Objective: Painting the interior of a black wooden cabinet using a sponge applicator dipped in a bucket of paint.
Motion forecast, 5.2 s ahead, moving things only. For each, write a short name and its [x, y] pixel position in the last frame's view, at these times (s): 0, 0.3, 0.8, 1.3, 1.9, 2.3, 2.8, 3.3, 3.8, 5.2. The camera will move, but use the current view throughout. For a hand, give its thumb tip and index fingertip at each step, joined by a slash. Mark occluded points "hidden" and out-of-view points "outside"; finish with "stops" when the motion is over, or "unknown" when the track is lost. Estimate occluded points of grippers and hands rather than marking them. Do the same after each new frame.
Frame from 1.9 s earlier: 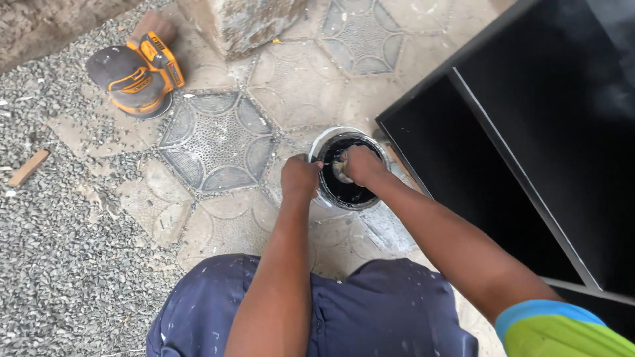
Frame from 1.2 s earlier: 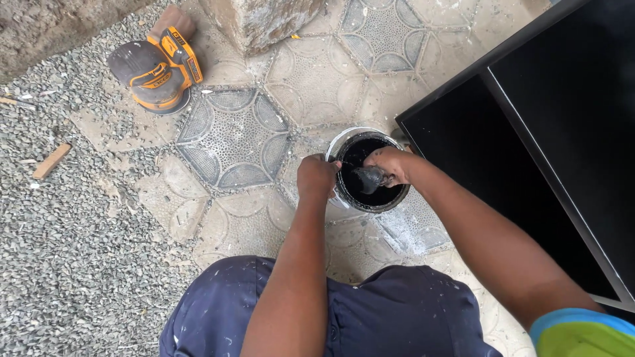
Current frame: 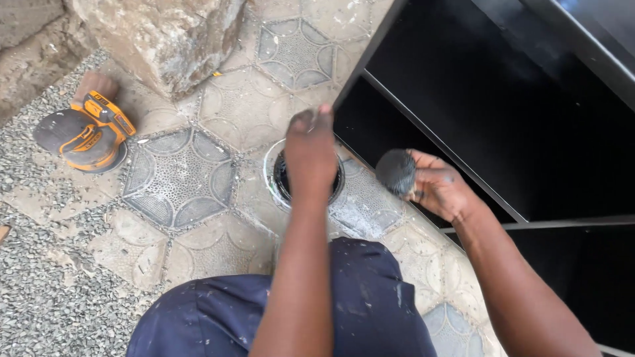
paint-soaked sponge applicator: [396, 172] [435, 115] [412, 19] [353, 91] [434, 3] [360, 94] outside [384, 45] [307, 148] hidden
bucket of black paint: [298, 178] [298, 178] [298, 178] [298, 178] [298, 178] [298, 178] [298, 178] [298, 178] [305, 166] outside
left hand: [319, 105]/[306, 112] [364, 99]/[373, 111] [375, 78]/[387, 88] [322, 82]/[333, 86] [350, 74]/[365, 81] [278, 79]/[287, 76] [289, 64]/[320, 72] [287, 78]/[307, 74] [278, 159]/[265, 169] unknown
right hand: [407, 176]/[393, 161] [441, 125]/[433, 117] [424, 23]/[425, 13] [366, 82]/[360, 77] [429, 2]/outside [365, 89]/[360, 79] outside [388, 35]/[395, 39] [306, 148]/[314, 149] unknown

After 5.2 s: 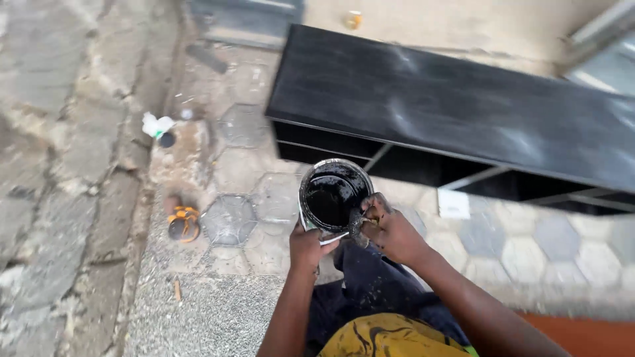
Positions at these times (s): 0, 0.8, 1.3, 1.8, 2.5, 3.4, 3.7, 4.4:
paint-soaked sponge applicator: [360, 224] [572, 244] [619, 262] outside outside outside outside outside
bucket of black paint: [335, 196] [524, 224] [563, 239] [585, 236] [600, 233] outside outside outside
left hand: [321, 232]/[306, 218] [517, 238]/[491, 218] [560, 242]/[535, 219] [582, 233]/[559, 209] [600, 214]/[583, 198] outside outside outside
right hand: [359, 218]/[359, 205] [582, 243]/[572, 229] [632, 262]/[622, 248] outside outside outside outside outside

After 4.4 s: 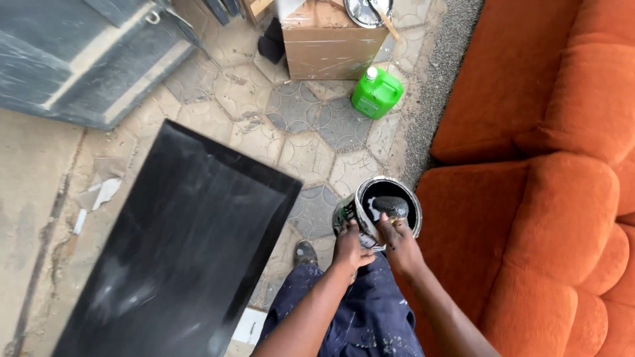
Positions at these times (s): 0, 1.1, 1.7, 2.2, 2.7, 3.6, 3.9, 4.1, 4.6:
paint-soaked sponge applicator: [390, 208] [375, 147] [271, 137] [246, 143] [202, 129] [371, 168] [379, 166] [370, 166] [321, 226]
bucket of black paint: [381, 211] [371, 153] [365, 153] [365, 153] [365, 153] [365, 153] [370, 159] [367, 158] [304, 233]
black wooden cabinet: [179, 258] [179, 258] [157, 232] [133, 228] [164, 204] [161, 256] stops
left hand: [351, 216]/[346, 219] [352, 168]/[352, 170] [201, 115]/[173, 108] [181, 113]/[164, 114] [131, 98]/[114, 102] [335, 198]/[331, 195] [345, 216]/[340, 214] [339, 228]/[334, 227] [287, 260]/[294, 267]
right hand: [378, 212]/[375, 233] [370, 151]/[374, 154] [252, 140]/[262, 156] [232, 153]/[231, 149] [208, 138]/[207, 140] [368, 173]/[371, 167] [374, 174]/[378, 174] [365, 174]/[369, 172] [316, 233]/[319, 238]

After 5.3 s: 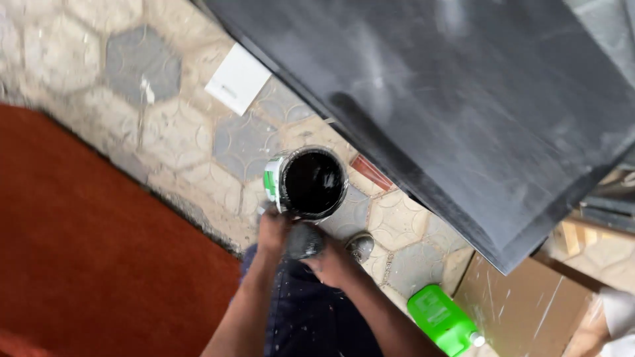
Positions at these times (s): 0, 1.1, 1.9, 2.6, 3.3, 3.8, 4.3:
paint-soaked sponge applicator: [303, 241] [325, 199] [313, 176] [315, 179] [317, 182] [315, 176] [322, 193]
bucket of black paint: [309, 183] [319, 177] stops
left hand: [287, 216]/[288, 215] [298, 197]/[299, 191] [301, 189]/[298, 187] stops
right hand: [298, 254]/[300, 223] [324, 203]/[328, 191] [315, 180]/[319, 173] [313, 178]/[314, 177] [316, 182]/[315, 177] [317, 177]/[319, 174] [318, 191]/[315, 187]

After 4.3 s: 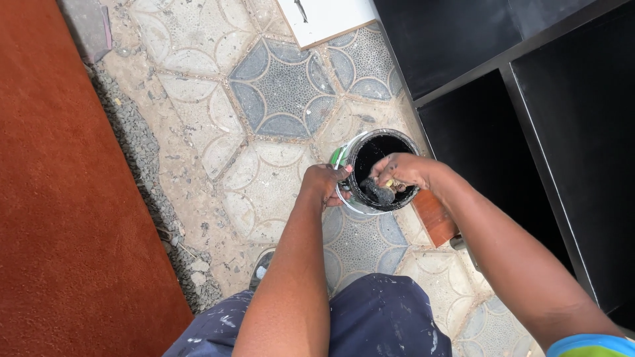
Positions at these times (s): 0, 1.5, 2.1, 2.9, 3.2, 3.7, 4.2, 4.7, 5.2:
paint-soaked sponge applicator: [379, 189] [387, 182] [398, 169] [601, 115] [570, 71] [530, 84] [485, 98] outside [586, 77]
bucket of black paint: [379, 172] [377, 169] [345, 123] [308, 92] stops
left hand: [352, 168]/[333, 169] [344, 184]/[340, 172] [332, 163]/[320, 150] [486, 143]/[493, 138] [521, 114]/[536, 115] [522, 95]/[536, 100] [405, 92]/[424, 88] [488, 100]/[506, 112] [435, 91]/[460, 97]
right hand: [379, 181]/[369, 176] [378, 176]/[381, 174] [410, 174]/[396, 155] [617, 105]/[625, 98] [567, 68]/[580, 60] [622, 71]/[634, 67] [499, 87]/[509, 87] outside [606, 74]/[616, 76]

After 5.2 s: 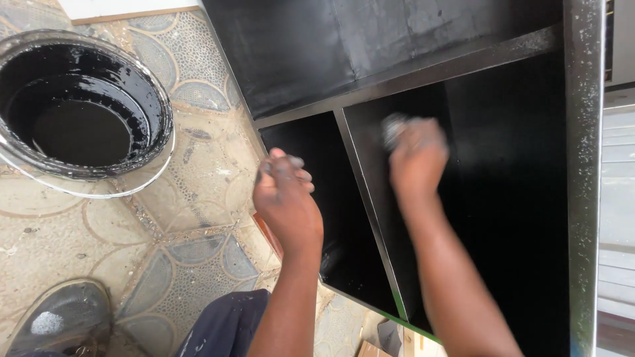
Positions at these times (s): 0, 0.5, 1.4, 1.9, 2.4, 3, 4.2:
paint-soaked sponge applicator: [396, 131] [360, 198] [436, 150] [359, 216] [316, 279] [98, 125] [122, 142]
bucket of black paint: [81, 109] [81, 109] [81, 109] [81, 109] [81, 109] [81, 109] [84, 123]
left hand: [272, 155]/[300, 164] [250, 146]/[271, 156] [259, 162]/[289, 166] [273, 201]/[308, 198] [221, 214]/[241, 206] [92, 200]/[71, 211] [137, 191]/[111, 182]
right hand: [408, 131]/[414, 134] [363, 201]/[366, 212] [437, 148]/[440, 145] [361, 226]/[364, 228] [319, 276]/[326, 261] [97, 125]/[96, 109] [96, 132]/[102, 137]

